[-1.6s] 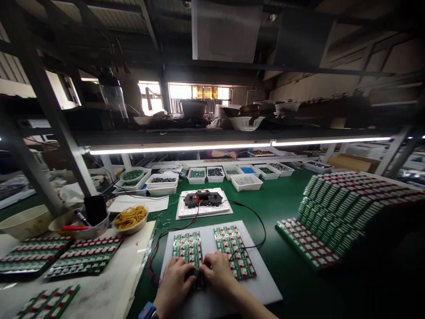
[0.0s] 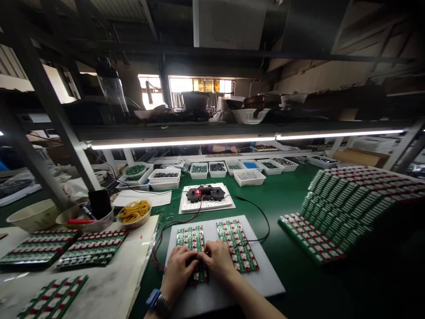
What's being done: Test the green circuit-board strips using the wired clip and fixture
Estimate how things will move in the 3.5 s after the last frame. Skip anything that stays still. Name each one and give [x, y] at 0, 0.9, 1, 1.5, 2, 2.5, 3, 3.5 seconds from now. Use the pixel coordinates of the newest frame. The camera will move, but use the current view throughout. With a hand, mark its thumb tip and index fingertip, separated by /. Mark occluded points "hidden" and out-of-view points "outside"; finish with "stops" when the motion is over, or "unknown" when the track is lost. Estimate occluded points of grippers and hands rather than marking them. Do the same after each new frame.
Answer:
black wired test clip: [200, 259] [199, 259] [199, 259] [201, 259] [199, 249] stops
left hand: [196, 260]/[200, 255] [196, 260]/[198, 254] [196, 260]/[198, 255] [195, 260]/[199, 254] [194, 251]/[198, 245] stops
right hand: [201, 253]/[204, 256] [204, 251]/[204, 257] [204, 251]/[204, 257] [205, 253]/[203, 255] [204, 245]/[202, 247] stops

